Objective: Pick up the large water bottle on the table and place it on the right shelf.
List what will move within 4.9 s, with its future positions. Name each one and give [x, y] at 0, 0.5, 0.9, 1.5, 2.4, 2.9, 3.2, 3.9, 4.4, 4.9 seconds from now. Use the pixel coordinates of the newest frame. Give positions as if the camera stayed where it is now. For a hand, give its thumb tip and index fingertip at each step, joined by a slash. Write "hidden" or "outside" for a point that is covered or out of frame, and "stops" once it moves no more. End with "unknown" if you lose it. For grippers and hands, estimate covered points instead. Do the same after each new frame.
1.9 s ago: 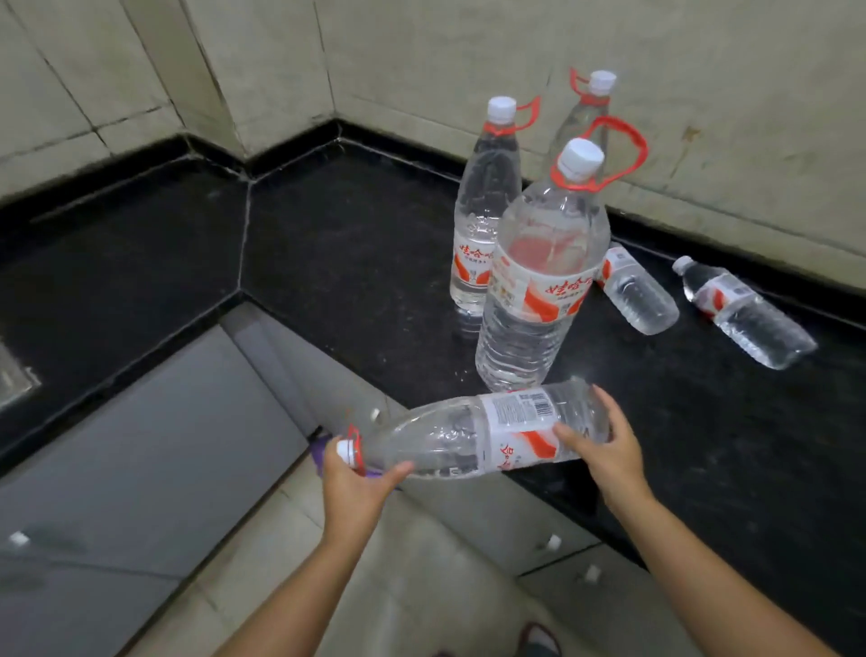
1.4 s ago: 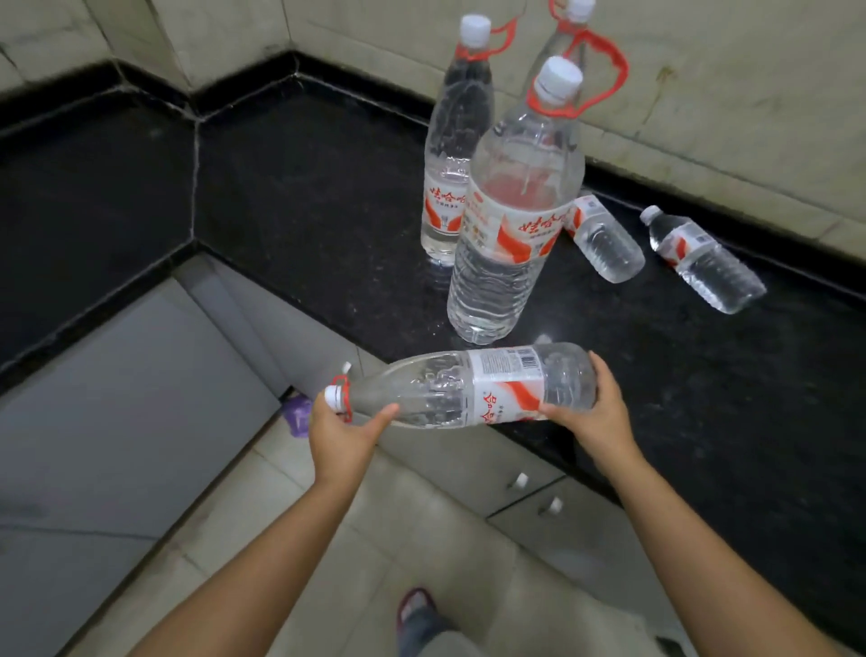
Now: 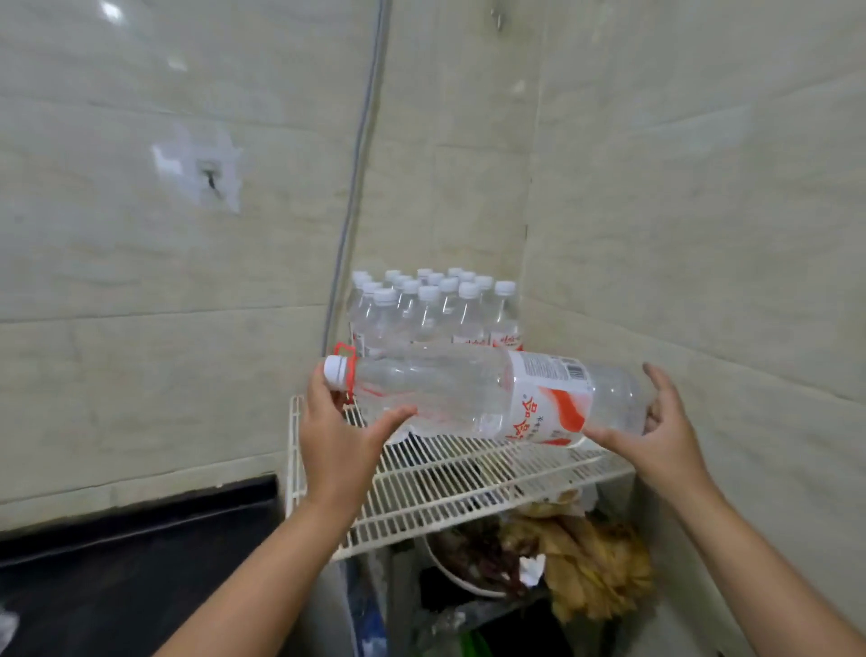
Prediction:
large smooth water bottle with red handle: [487, 393] [530, 353] [570, 329] [568, 328] [519, 301] [510, 295] [512, 296] [516, 278] stops
left hand: [419, 407]/[351, 365] [512, 349]/[468, 287] [593, 276]/[573, 213] [530, 308]/[503, 262] [507, 319]/[482, 275] [501, 325]/[485, 277] [500, 321]/[479, 276] [474, 349]/[454, 310] outside unknown
right hand: [579, 433]/[633, 360] [558, 403]/[594, 363] [551, 367]/[600, 315] [552, 371]/[598, 336] [501, 336]/[542, 319] [495, 332]/[532, 316] [499, 327]/[537, 313] [526, 346]/[528, 332] [263, 546]/[262, 500] outside

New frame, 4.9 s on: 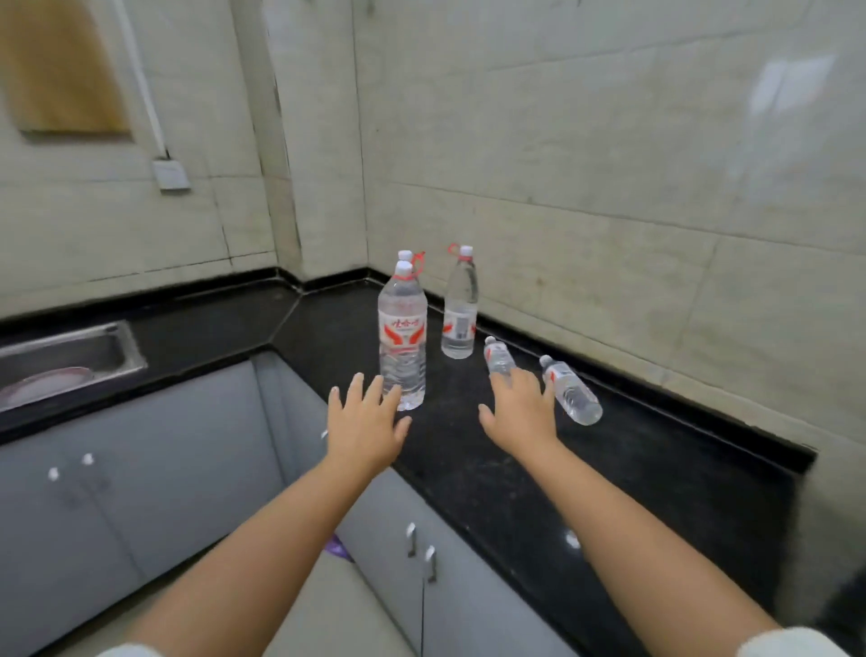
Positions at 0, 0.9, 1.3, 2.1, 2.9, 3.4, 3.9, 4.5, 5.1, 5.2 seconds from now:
large ribbed water bottle with red handle: [402, 339] [399, 333] [373, 346] [369, 378] [378, 386] [508, 378] outside outside outside hidden
left hand: [408, 408]/[399, 372] [409, 299]/[409, 265] [353, 295]/[345, 267] [325, 356]/[304, 354] [340, 363]/[327, 360] [452, 341]/[452, 336] [832, 403]/[773, 370] outside outside outside
right hand: [481, 404]/[494, 376] [418, 347]/[415, 346] [386, 364]/[393, 361] [396, 364]/[426, 362] [406, 378]/[436, 382] [561, 406]/[616, 419] unknown

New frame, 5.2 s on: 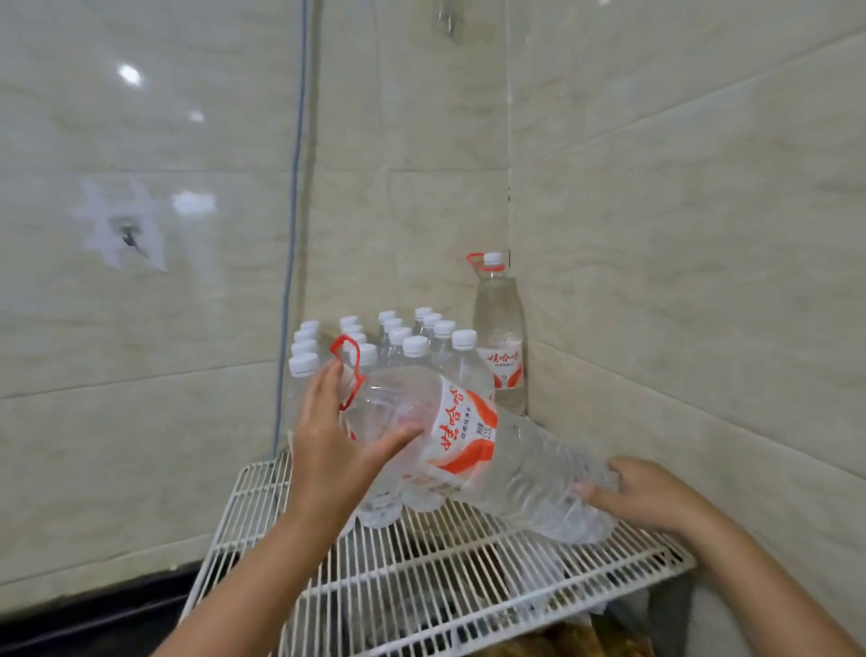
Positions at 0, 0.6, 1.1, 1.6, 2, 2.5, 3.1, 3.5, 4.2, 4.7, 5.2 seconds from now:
large ribbed water bottle with red handle: [487, 450] [551, 402] [585, 383] [551, 355] [530, 339] stops
left hand: [419, 432]/[344, 360] [528, 321]/[475, 249] [473, 363]/[448, 314] [481, 357]/[446, 328] [475, 365]/[451, 316] [475, 364]/[443, 324] [186, 634]/[152, 591] unknown
right hand: [562, 488]/[570, 483] [523, 453]/[574, 368] [546, 416]/[628, 385] [512, 387]/[585, 362] [487, 372]/[552, 355] [502, 372]/[561, 346] [292, 583]/[312, 523] outside outside outside outside

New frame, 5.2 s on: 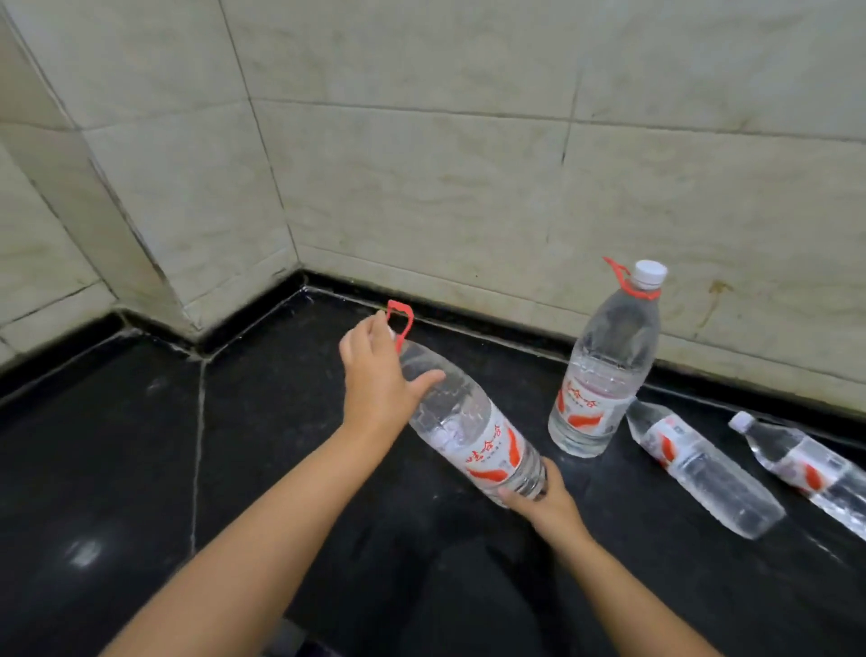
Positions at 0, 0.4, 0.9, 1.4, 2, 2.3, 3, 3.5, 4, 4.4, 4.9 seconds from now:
large smooth water bottle with red handle: [460, 417] [408, 479] [415, 481] [508, 500] outside hidden hidden hidden hidden hidden hidden
left hand: [442, 369]/[383, 306] [342, 504]/[289, 498] [339, 498]/[283, 492] [418, 511]/[391, 490] outside unknown
right hand: [496, 501]/[521, 460] [447, 493]/[479, 427] [456, 479]/[492, 430] [576, 526]/[627, 484] unknown

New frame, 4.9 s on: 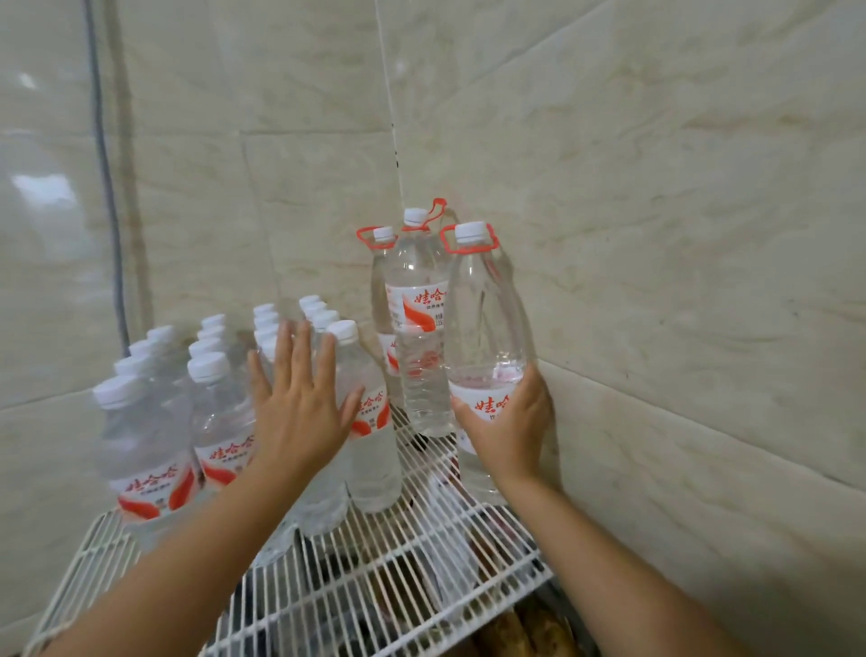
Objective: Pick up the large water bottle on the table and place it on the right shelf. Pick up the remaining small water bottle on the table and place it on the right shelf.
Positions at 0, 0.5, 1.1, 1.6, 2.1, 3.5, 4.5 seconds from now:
large smooth water bottle with red handle: [484, 363] [472, 351] stops
left hand: [359, 374]/[322, 321] [361, 375]/[321, 340] [356, 398]/[322, 347] outside unknown
right hand: [448, 405]/[522, 362] [441, 396]/[497, 378] [457, 402]/[502, 353] [223, 641]/[231, 575] unknown

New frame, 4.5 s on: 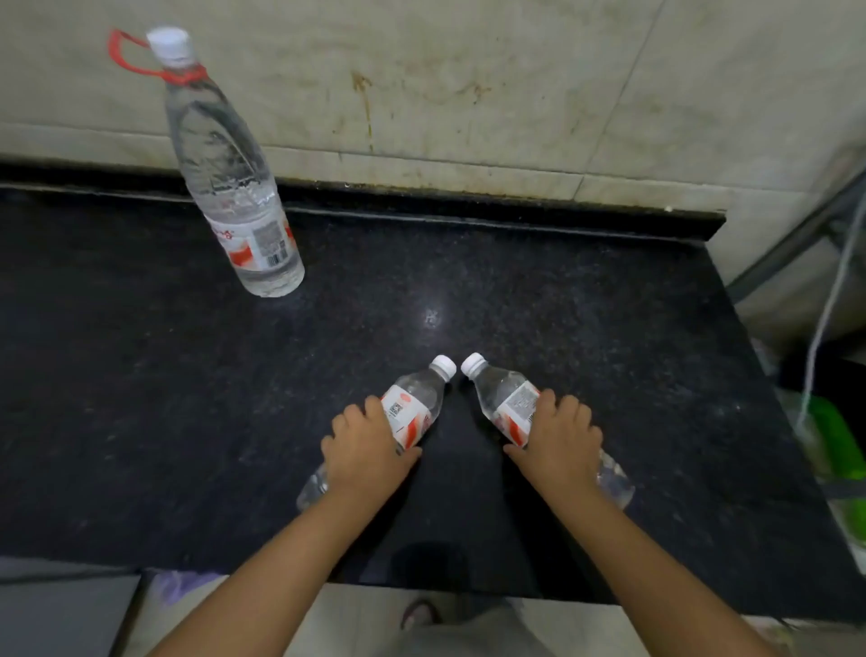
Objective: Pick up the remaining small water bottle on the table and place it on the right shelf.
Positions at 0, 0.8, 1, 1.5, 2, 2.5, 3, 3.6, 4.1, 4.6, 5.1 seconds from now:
small water bottle with white cap: [379, 433] [590, 382] outside outside outside outside outside outside outside outside outside
small water bottle with white cap: [545, 431] [833, 423] outside outside outside outside outside outside outside outside outside
left hand: [421, 443]/[372, 400] [641, 400]/[580, 349] outside/[862, 304] outside outside outside outside outside outside outside outside
right hand: [501, 439]/[544, 390] [755, 461]/[848, 422] outside outside outside outside outside outside outside outside outside

